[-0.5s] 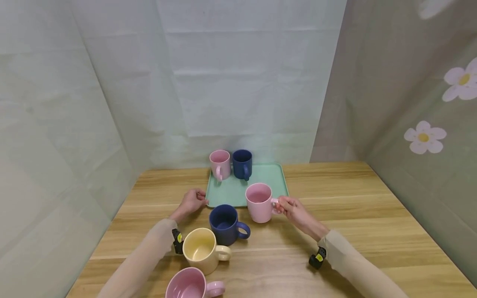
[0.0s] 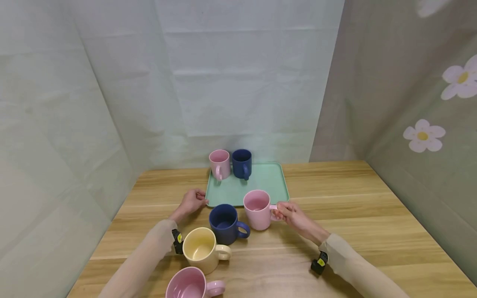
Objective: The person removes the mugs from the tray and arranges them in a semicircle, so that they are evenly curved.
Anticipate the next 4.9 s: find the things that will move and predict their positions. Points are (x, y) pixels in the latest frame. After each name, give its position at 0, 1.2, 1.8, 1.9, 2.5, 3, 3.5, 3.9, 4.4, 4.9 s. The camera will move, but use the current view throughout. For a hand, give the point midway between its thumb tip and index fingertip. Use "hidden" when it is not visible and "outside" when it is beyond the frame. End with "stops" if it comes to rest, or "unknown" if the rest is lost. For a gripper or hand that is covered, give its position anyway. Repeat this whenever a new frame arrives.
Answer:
right hand: (269, 211) (268, 223) (266, 227) (265, 227) (266, 225) (268, 205) (260, 192) (254, 183) (246, 178) unknown

